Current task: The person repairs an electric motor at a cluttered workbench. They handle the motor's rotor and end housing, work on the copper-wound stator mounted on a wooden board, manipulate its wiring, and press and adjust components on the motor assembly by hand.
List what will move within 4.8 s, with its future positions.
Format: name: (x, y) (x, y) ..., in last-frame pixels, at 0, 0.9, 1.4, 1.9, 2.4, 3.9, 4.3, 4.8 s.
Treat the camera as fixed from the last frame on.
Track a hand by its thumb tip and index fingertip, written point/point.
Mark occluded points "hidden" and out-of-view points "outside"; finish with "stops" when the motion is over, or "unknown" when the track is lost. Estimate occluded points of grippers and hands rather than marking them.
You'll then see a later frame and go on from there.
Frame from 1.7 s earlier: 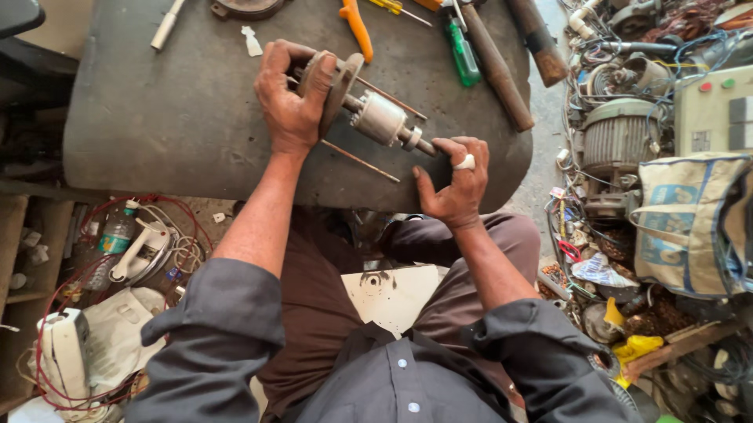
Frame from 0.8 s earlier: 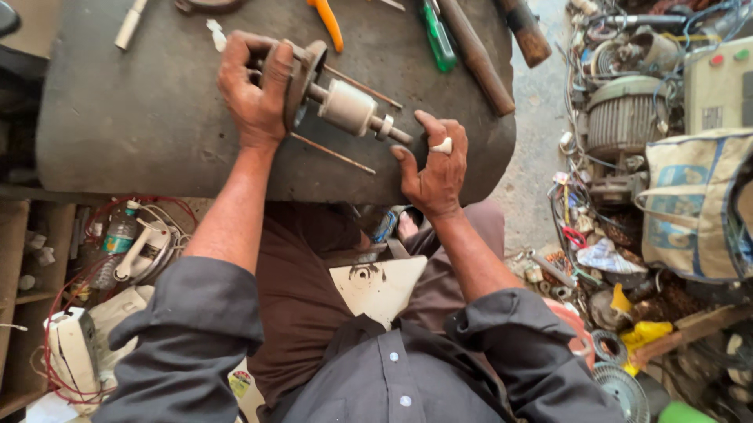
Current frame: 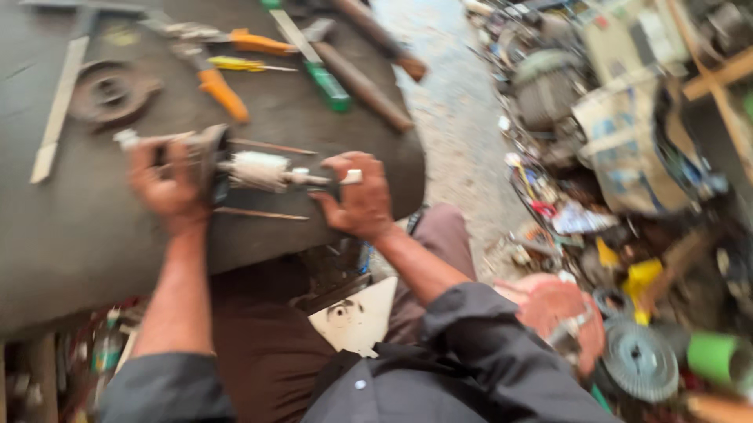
motor rotor with end housing and long bolts: (242, 169) (242, 181) (254, 183) (256, 177) (257, 174) (256, 165) (266, 168) (259, 170)
large hammer with taped wooden handle: (373, 34) (355, 5) outside outside stops
small hammer with brown wooden handle: (356, 82) (356, 82) (356, 82) (356, 82) (334, 36) (312, 1) stops
orange-handled tin snips: (212, 56) (212, 56) (212, 56) (212, 56) (224, 57) (209, 11) stops
small yellow screwdriver: (245, 65) (245, 65) (245, 65) (245, 65) (262, 62) (245, 2) stops
long green-handled screwdriver: (286, 24) (286, 24) (286, 24) (286, 24) (291, 12) outside stops
left hand: (180, 130)/(180, 144) (178, 150)/(185, 154) (195, 164)/(192, 159) (202, 157)/(195, 149) (205, 150)/(197, 147) (212, 138)/(203, 136) (209, 138)/(203, 138) (190, 134)/(201, 137)
right hand: (316, 194)/(328, 167) (387, 74)/(410, 45) outside (351, 42)/(361, 2) (356, 64)/(355, 26) (290, 122)/(284, 111) (259, 144)/(246, 126) (269, 145)/(270, 138)

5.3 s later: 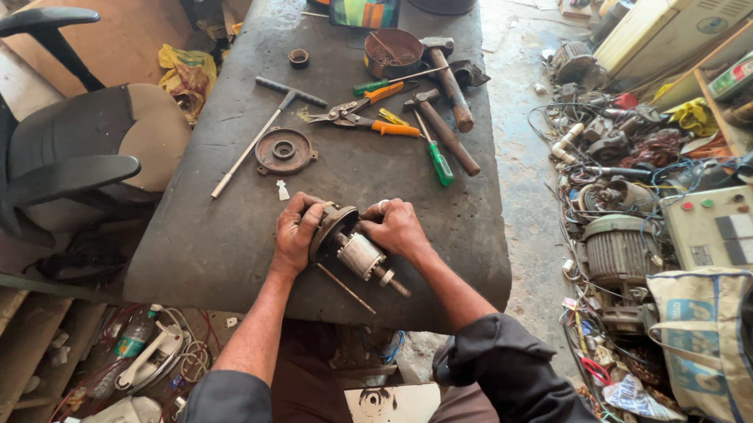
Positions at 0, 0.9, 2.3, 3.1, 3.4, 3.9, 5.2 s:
right hand: (360, 225)/(362, 216) (370, 225)/(372, 220) (404, 271)/(410, 264) (413, 276)/(410, 272) (419, 264)/(408, 277) (424, 269)/(410, 281) (413, 274)/(404, 282)

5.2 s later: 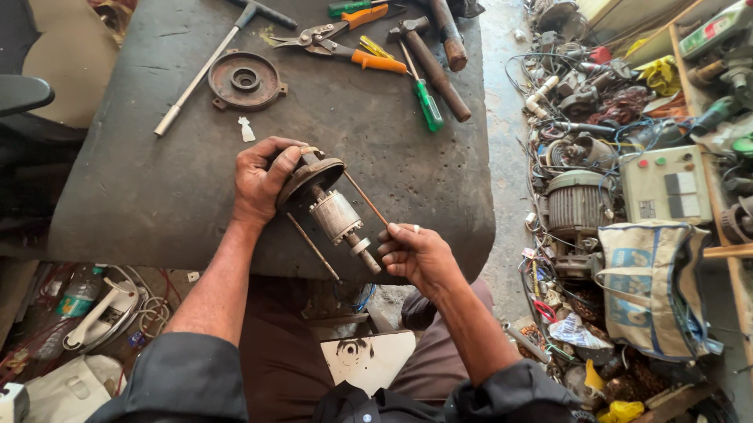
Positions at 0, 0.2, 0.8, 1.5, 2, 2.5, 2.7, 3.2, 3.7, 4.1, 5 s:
right hand: (395, 225)/(385, 234) (390, 235)/(389, 232) (388, 235)/(394, 234) (398, 230)/(396, 226) (389, 235)/(395, 232) (396, 230)/(397, 229) (403, 230)/(405, 226) (399, 228)/(393, 228) stops

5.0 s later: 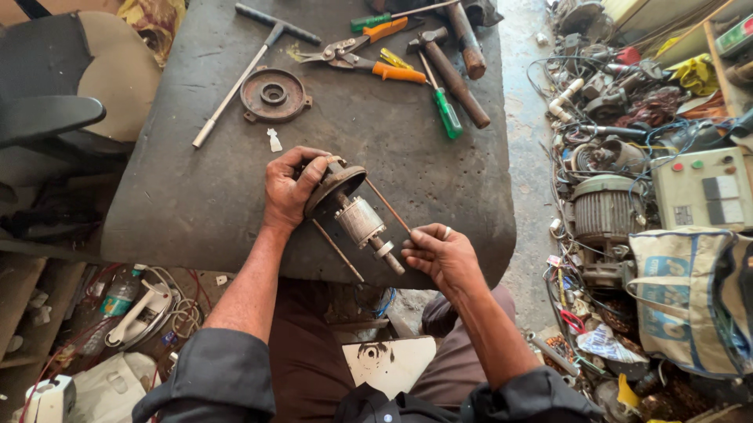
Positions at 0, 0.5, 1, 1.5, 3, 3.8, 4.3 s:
motor rotor with end housing and long bolts: (349, 210) (347, 209) (348, 206) (369, 185) hidden (383, 196) (383, 196)
left hand: (323, 160)/(328, 157) (321, 160)/(326, 158) (319, 157)/(323, 157) (340, 154)/(318, 153) outside (376, 232)/(367, 216) (443, 130)/(464, 95)
right hand: (419, 230)/(417, 231) (417, 237)/(423, 223) (425, 239)/(427, 235) (447, 267)/(446, 259) (266, 293)/(265, 288) (432, 345)/(429, 342) (482, 243)/(479, 245)

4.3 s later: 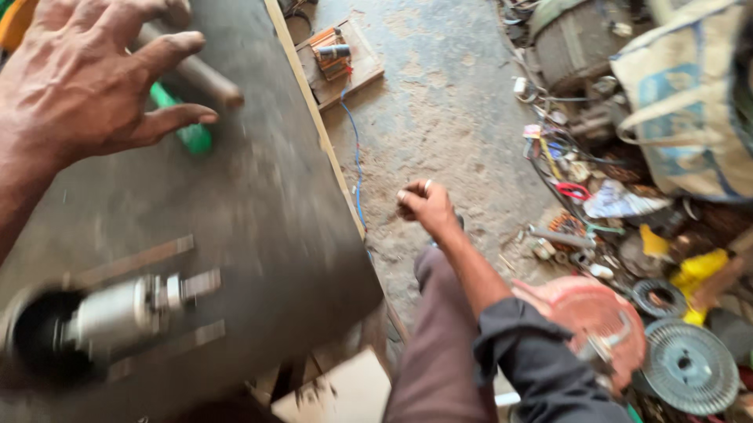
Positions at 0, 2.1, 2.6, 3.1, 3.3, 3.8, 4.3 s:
motor rotor with end housing and long bolts: (100, 322) (100, 322) (100, 322) (97, 312) (120, 292) outside outside
orange stator with capacitor on wooden board: (334, 59) (437, 94) (527, 122) (480, 147) (435, 170) (96, 345) outside
right hand: (397, 191)/(397, 192) (496, 129)/(497, 123) (649, 114)/(635, 100) unknown

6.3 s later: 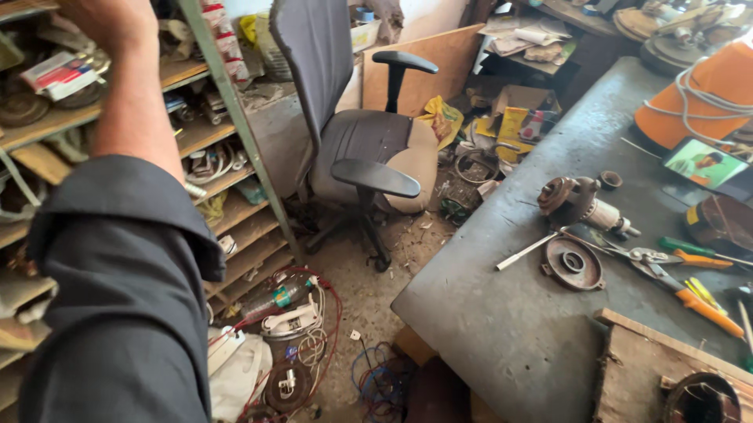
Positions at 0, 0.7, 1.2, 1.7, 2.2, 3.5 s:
orange stator with capacitor on wooden board: hidden outside outside outside (688, 415) (659, 413)

